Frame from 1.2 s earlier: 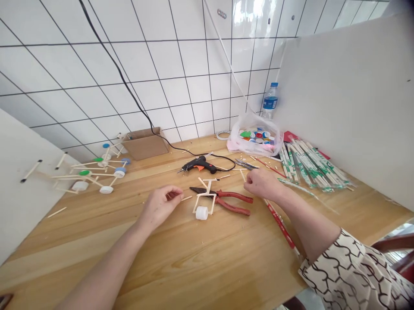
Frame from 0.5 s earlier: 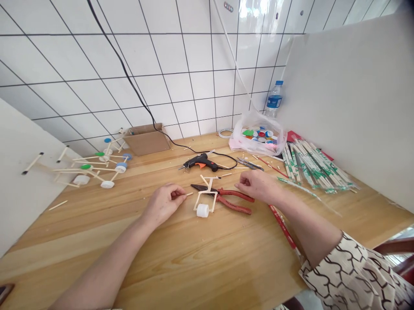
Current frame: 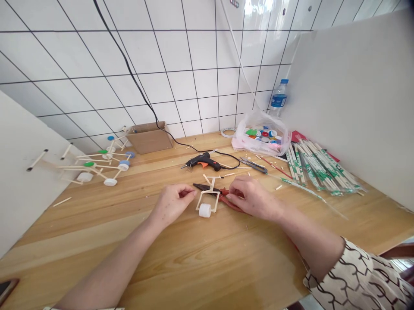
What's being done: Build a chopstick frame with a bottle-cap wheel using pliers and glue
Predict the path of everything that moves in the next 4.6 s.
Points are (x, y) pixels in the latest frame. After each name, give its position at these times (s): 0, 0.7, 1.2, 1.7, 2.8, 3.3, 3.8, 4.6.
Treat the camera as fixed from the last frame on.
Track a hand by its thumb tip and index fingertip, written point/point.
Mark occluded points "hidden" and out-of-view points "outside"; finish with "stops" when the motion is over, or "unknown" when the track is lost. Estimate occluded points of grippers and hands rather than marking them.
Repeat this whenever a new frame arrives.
chopstick frame with white bottle-cap wheel: (209, 193) (209, 193) (210, 190) (211, 187) (207, 179) (210, 183) (221, 191) (220, 199)
left hand: (197, 192)/(197, 197) (206, 196)/(201, 204) (206, 192)/(203, 199) (202, 189)/(202, 194) (194, 188)/(193, 193) (197, 189)/(196, 194) (208, 196)/(207, 204) (210, 194)/(213, 188)
right hand: (227, 194)/(233, 199) (225, 201)/(224, 205) (224, 199)/(224, 203) (223, 195)/(223, 196) (227, 204)/(224, 199) (226, 191)/(225, 193) (221, 191)/(219, 193) (216, 197)/(219, 201)

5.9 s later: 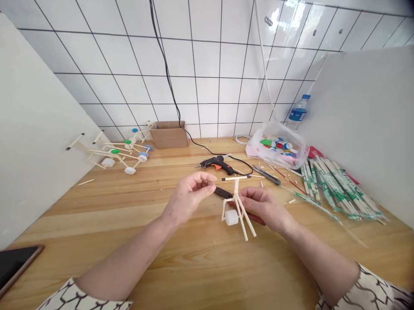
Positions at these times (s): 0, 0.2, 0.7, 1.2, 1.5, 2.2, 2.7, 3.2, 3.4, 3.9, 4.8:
chopstick frame with white bottle-cap wheel: (235, 201) (234, 204) (237, 201) (239, 200) (235, 203) (237, 201) (241, 197) (234, 206) (232, 207) (232, 210) (237, 205)
left hand: (218, 185)/(215, 184) (225, 192)/(225, 179) (204, 177)/(202, 181) (189, 167)/(184, 175) (227, 196)/(225, 198) (210, 181)/(203, 188) (215, 185)/(206, 190) (231, 199)/(227, 202) (233, 204)/(230, 204) (230, 206)/(228, 212) (200, 180)/(199, 177)
right hand: (236, 197)/(234, 204) (234, 200)/(233, 206) (236, 196)/(235, 205) (239, 195)/(238, 203) (236, 199)/(235, 205) (237, 196)/(237, 204) (242, 192)/(240, 200) (235, 202)/(234, 207) (234, 204)/(234, 209) (232, 207)/(232, 213) (239, 200)/(236, 206)

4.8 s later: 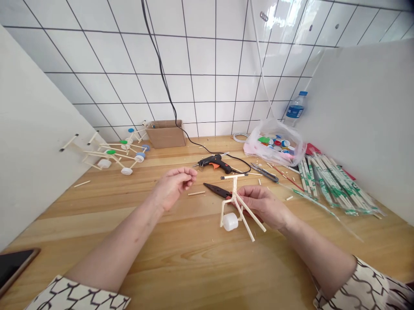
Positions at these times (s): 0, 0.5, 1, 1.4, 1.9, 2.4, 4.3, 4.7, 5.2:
chopstick frame with white bottle-cap wheel: (234, 203) (230, 213) (228, 219) (228, 220) (229, 221) (243, 195) (249, 179) (242, 190) (199, 193)
left hand: (197, 179)/(196, 176) (230, 212)/(226, 206) (229, 219)/(226, 215) (229, 221)/(228, 218) (228, 221)/(228, 221) (220, 207)/(212, 211) unknown
right hand: (236, 198)/(233, 204) (231, 210)/(232, 213) (228, 216)/(232, 221) (229, 219)/(230, 222) (228, 220)/(230, 223) (245, 190)/(244, 198) (254, 177)/(249, 183) (246, 185)/(241, 192) (231, 199)/(228, 199)

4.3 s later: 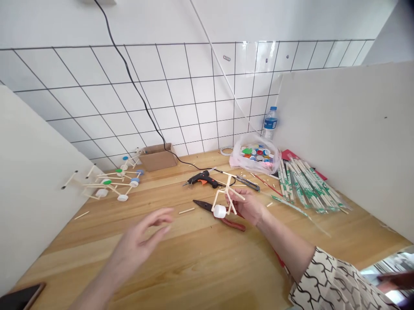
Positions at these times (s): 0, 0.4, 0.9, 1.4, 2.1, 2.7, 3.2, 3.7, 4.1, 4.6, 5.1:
chopstick frame with white bottle-cap wheel: (226, 194) (219, 205) (184, 212) (161, 220) (167, 222) (176, 222) stops
red-handled pliers: (217, 212) (217, 212) (217, 212) (208, 206) (221, 195) stops
short chopstick piece: (186, 211) (186, 211) (186, 211) (186, 211) (184, 210) (208, 217) (209, 217) (202, 216) stops
right hand: (228, 192)/(226, 197) (220, 200)/(219, 206) (210, 214)/(210, 214) (212, 220)/(211, 227) (194, 209)/(194, 210) (217, 218)/(219, 225) (217, 223)/(212, 226) (206, 222)/(203, 226) (208, 221)/(205, 221) (206, 223)/(200, 223) (204, 222)/(200, 224)

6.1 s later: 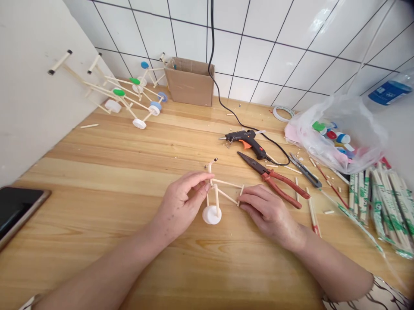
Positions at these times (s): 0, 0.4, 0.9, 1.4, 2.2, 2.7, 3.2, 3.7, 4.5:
short chopstick piece: (241, 195) (240, 195) (240, 195) (241, 195) (243, 197) (245, 197) (250, 196) (250, 194) (254, 198)
left hand: (210, 184)/(216, 179) (209, 185)/(216, 178) (210, 185)/(216, 178) (210, 186)/(216, 178) (212, 190)/(219, 180) (211, 189)/(215, 178) (210, 188)/(212, 178) (206, 187)/(203, 176) (208, 183)/(202, 176)
right hand: (244, 203)/(237, 205) (243, 204)/(236, 205) (243, 204)/(236, 205) (243, 205)/(237, 205) (247, 205)/(241, 206) (260, 202)/(249, 198) (256, 208)/(251, 212) (264, 214)/(256, 212) (279, 225)/(269, 212)

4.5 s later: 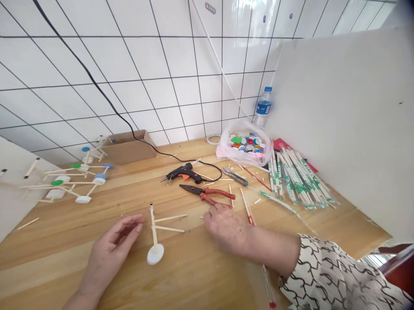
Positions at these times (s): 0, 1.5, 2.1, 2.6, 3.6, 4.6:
short chopstick piece: (202, 217) (216, 213) (216, 213) (216, 213) (218, 214) (218, 209)
short chopstick piece: (231, 195) (216, 201) (209, 213) (212, 212) (213, 217) (212, 210)
right hand: (218, 231)/(210, 224) (215, 202)/(212, 194) (211, 217)/(208, 215) (214, 216)/(218, 218) (217, 215)/(220, 221) (217, 214)/(220, 215)

